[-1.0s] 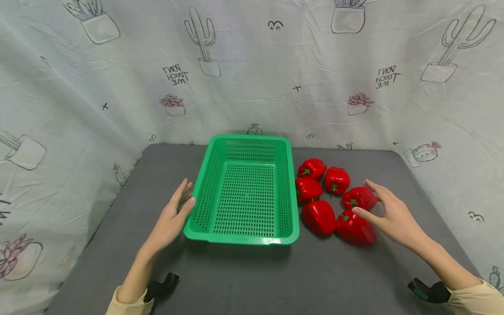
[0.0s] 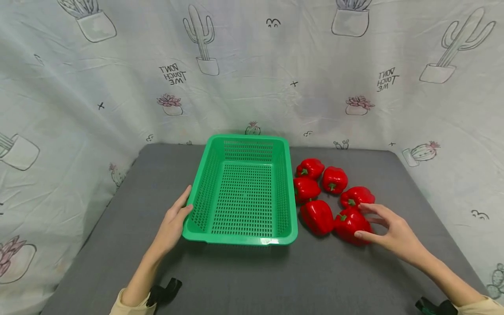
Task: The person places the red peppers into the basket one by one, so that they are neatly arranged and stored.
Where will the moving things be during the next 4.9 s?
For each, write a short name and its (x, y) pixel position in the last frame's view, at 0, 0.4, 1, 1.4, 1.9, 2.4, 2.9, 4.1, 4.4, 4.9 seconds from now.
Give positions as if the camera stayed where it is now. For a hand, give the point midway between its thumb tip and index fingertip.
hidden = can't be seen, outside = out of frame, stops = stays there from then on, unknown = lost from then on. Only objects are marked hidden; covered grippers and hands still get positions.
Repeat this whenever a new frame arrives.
red bell pepper: (352, 226) (352, 226) (354, 223) (353, 216) (324, 184) (258, 151) (233, 154) (226, 162) stops
right hand: (358, 223) (352, 224) (354, 220) (354, 215) (327, 179) (259, 144) (233, 148) (228, 159) stops

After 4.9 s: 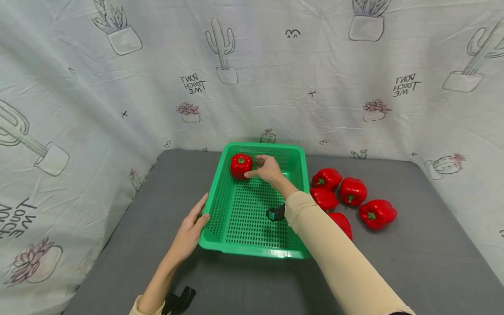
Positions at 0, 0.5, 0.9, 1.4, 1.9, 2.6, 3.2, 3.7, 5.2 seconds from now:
red bell pepper: (342, 226) (342, 226) (342, 226) (342, 226) (342, 226) (345, 226) (344, 224) (348, 227) (353, 224)
right hand: (247, 166) (252, 157) (280, 152) (343, 196) (344, 207) (335, 212) (331, 216) (334, 215) (339, 212)

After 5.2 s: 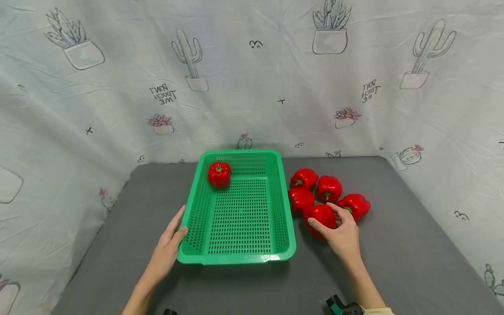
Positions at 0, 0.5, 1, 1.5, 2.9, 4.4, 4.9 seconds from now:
red bell pepper: (320, 220) (320, 217) (320, 216) (323, 211) (251, 173) (218, 191) (219, 193)
right hand: (319, 212) (321, 211) (321, 211) (327, 207) (254, 166) (219, 188) (220, 190)

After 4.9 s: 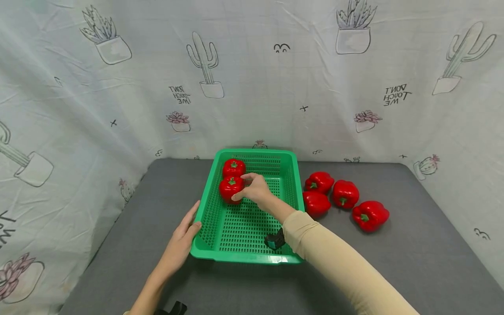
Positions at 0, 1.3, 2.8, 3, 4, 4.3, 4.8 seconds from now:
right hand: (233, 188) (232, 189) (313, 180) (314, 189) (311, 198) (310, 202) (309, 204)

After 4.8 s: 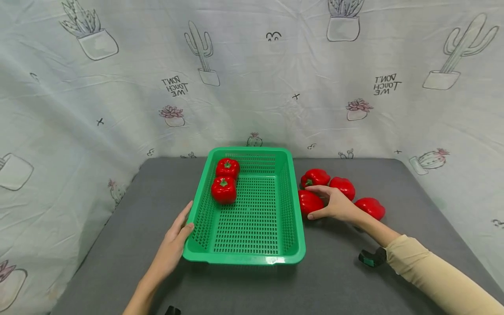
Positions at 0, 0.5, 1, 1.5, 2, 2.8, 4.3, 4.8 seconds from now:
red bell pepper: (311, 203) (312, 202) (314, 202) (320, 203) (323, 206) (326, 205) (234, 212) (233, 213)
right hand: (306, 203) (307, 201) (312, 201) (322, 202) (326, 205) (330, 203) (235, 207) (234, 212)

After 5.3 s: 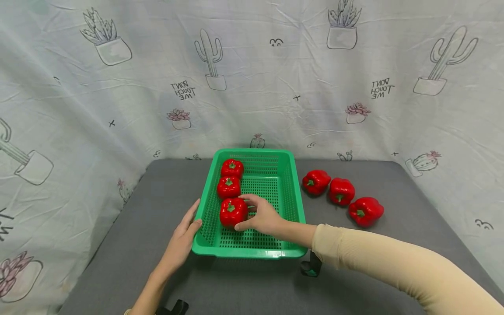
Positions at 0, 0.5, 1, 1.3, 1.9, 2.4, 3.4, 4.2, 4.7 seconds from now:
red bell pepper: (234, 213) (230, 211) (229, 210) stops
right hand: (232, 213) (230, 212) (231, 211) (230, 213) (230, 214) (230, 215) (231, 217) (230, 218) (240, 204)

